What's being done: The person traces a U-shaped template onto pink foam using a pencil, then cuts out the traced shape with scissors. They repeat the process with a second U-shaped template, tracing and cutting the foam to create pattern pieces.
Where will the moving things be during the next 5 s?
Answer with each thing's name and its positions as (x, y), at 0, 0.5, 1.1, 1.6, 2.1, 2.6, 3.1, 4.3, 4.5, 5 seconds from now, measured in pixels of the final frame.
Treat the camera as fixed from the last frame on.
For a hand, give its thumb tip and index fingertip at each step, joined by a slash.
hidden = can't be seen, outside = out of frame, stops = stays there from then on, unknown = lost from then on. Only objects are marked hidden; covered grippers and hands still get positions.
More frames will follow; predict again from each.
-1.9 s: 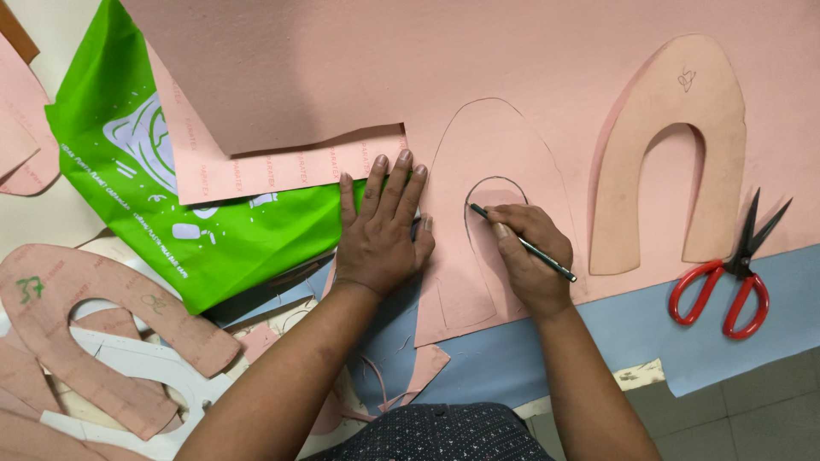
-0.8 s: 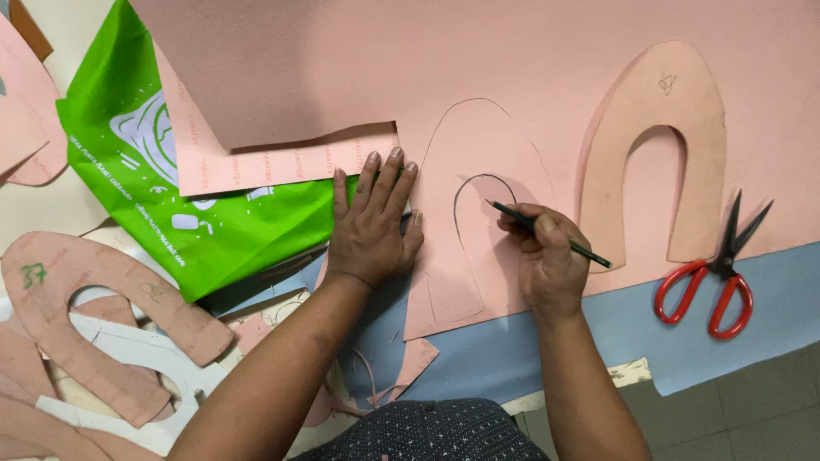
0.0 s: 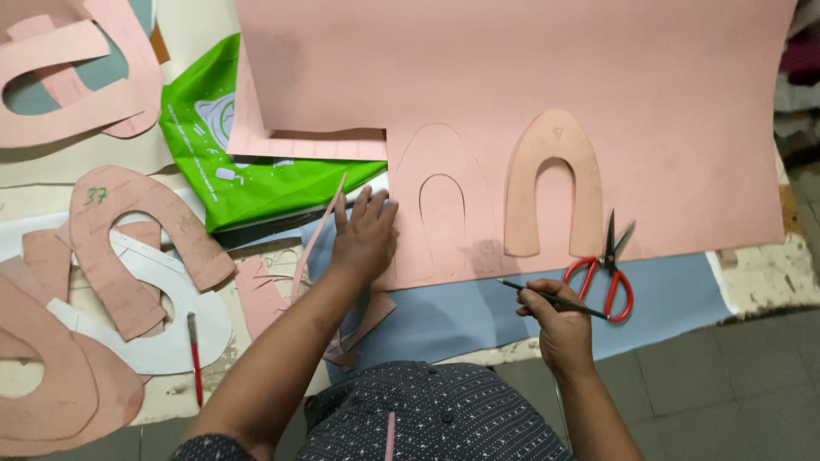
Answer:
dark green pencil: (553, 298) (571, 242) (524, 191) (490, 167) (486, 173) (488, 175) (491, 173) (494, 170) (495, 170) (521, 176)
left hand: (396, 230)/(397, 200) (501, 407)/(509, 378) (443, 312)/(436, 270) (370, 287)/(369, 285) (368, 291)/(368, 288) (370, 291)/(370, 288) stops
right hand: (530, 293)/(530, 284) (549, 241)/(543, 239) (495, 197)/(493, 190) (465, 185)/(463, 177) (462, 188)/(461, 182) (463, 192)/(463, 185) (466, 191)/(465, 185) (470, 192)/(469, 186) (472, 192)/(472, 188) (489, 188)/(487, 181)

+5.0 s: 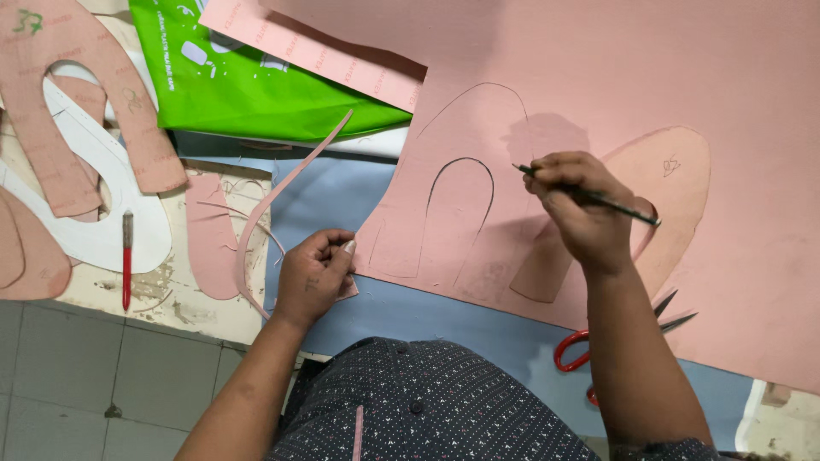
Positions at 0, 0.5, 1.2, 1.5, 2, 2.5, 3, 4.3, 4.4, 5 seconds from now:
dark green pencil: (587, 195) (544, 241) (542, 244) (553, 247) (539, 253) (537, 256) (535, 260) (551, 285) (539, 293) (548, 297)
left hand: (351, 247)/(355, 241) (354, 242)/(359, 235) (356, 243)/(358, 234) (355, 243)/(359, 235) (355, 243)/(359, 235) (355, 243)/(358, 235) (355, 243)/(357, 235) (367, 249)/(363, 233) (370, 260)/(364, 239) (379, 298)/(374, 272)
right hand: (538, 190)/(539, 182) (509, 235)/(510, 226) (507, 240)/(506, 232) (514, 241)/(514, 231) (505, 246)/(505, 235) (503, 251)/(502, 242) (503, 259)/(499, 251) (525, 288)/(525, 300) (512, 298)/(515, 307) (518, 296)/(514, 301)

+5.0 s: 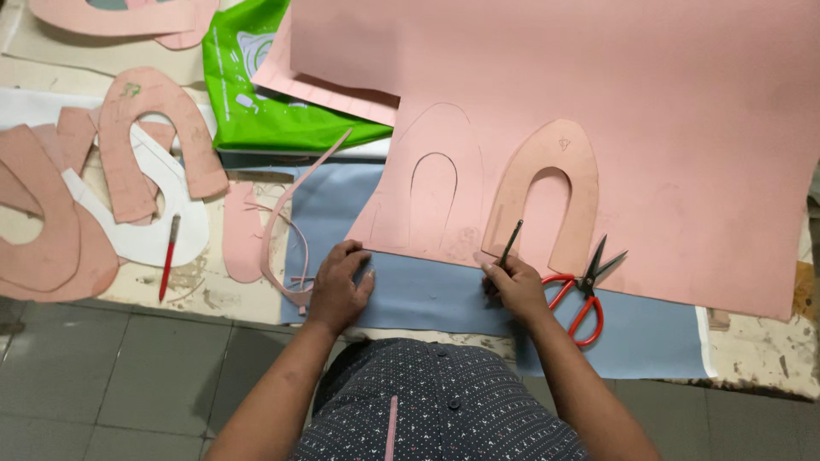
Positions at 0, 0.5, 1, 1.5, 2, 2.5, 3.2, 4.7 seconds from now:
dark green pencil: (505, 255) (527, 243) (469, 257) (496, 255) (486, 251) (479, 254) (477, 254) (478, 267)
tan U-shaped template: (555, 158) (557, 157) (440, 170) (427, 166) (441, 153) stops
left hand: (373, 271)/(368, 253) (375, 267)/(371, 253) (392, 256)/(388, 238) (397, 205)/(377, 167) (405, 191)/(389, 151) stops
right hand: (482, 257)/(481, 266) (496, 241)/(530, 229) (449, 264)/(450, 264) (477, 262)/(489, 252) (465, 272)/(482, 235) (461, 272)/(479, 236) (460, 272)/(478, 235) (466, 281)/(476, 251)

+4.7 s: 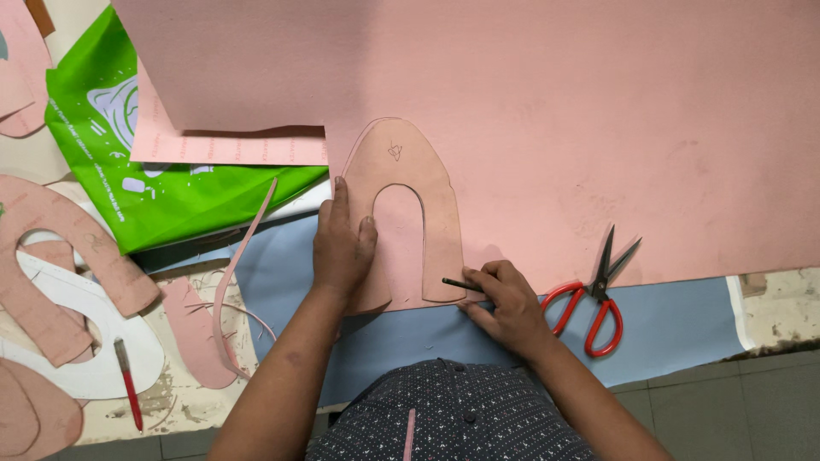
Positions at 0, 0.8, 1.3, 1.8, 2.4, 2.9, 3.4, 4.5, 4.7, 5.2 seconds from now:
dark green pencil: (474, 288) (516, 214) (463, 143) (455, 134) (465, 156) (480, 190) (513, 200) (482, 295) stops
left hand: (368, 221)/(337, 178) (368, 222)/(336, 176) (370, 222)/(338, 178) (371, 223)/(339, 178) (370, 223)/(339, 179) (370, 221)/(338, 177) (368, 224)/(336, 180) (372, 227)/(338, 184) (411, 260)/(397, 213) (441, 304)/(431, 238)
right hand: (464, 307)/(467, 270) (498, 219)/(490, 214) (455, 147)/(447, 133) (448, 135)/(439, 124) (454, 158)/(450, 152) (469, 190)/(468, 183) (501, 187)/(491, 202) (465, 300)/(466, 270) (465, 301)/(464, 270) (468, 306)/(465, 271)

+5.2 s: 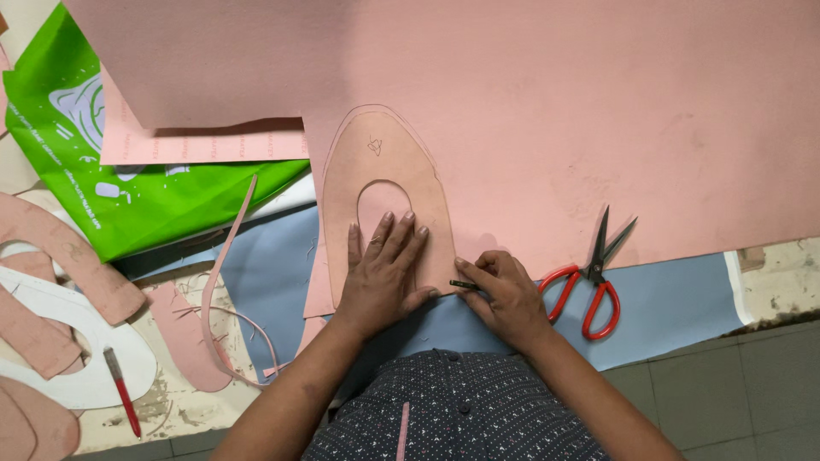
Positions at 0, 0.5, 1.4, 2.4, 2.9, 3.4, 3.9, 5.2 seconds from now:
dark green pencil: (474, 288) (473, 289) (474, 289) (494, 296) (494, 296) (494, 211) (485, 211) (457, 269)
tan U-shaped template: (379, 168) (381, 168) (384, 166) (383, 166) (385, 165) (385, 166) (385, 166) (352, 179)
left hand: (436, 295)/(422, 229) (437, 297)/(424, 228) (436, 298)/(426, 226) (429, 306)/(434, 238) (431, 306)/(434, 238) (431, 305)/(435, 237) (431, 304)/(436, 236) (424, 326)/(402, 266)
right hand: (463, 296)/(459, 260) (465, 295)/(459, 261) (464, 293)/(460, 261) (474, 299)/(462, 284) (478, 298)/(466, 284) (492, 215)/(486, 200) (481, 217)/(477, 203) (444, 285)/(437, 246)

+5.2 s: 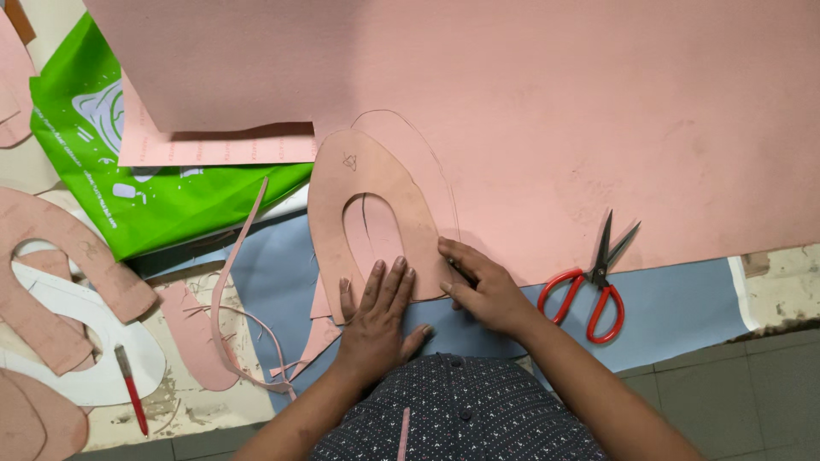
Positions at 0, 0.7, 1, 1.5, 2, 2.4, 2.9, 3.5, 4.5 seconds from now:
dark green pencil: (461, 271) (524, 279) (566, 265) (508, 154) (491, 142) (491, 143) (491, 146) (496, 154) (502, 174)
left hand: (429, 328)/(408, 268) (408, 302)/(388, 255) (370, 268)/(339, 233) (367, 270)/(336, 236) (367, 276)/(338, 240) stops
right hand: (449, 288)/(442, 249) (511, 283)/(511, 253) (545, 244)/(523, 249) (474, 168)/(474, 159) (456, 156)/(454, 151) (456, 158)/(455, 154) (458, 163)/(457, 160) (460, 168)/(459, 164) (470, 182)/(464, 173)

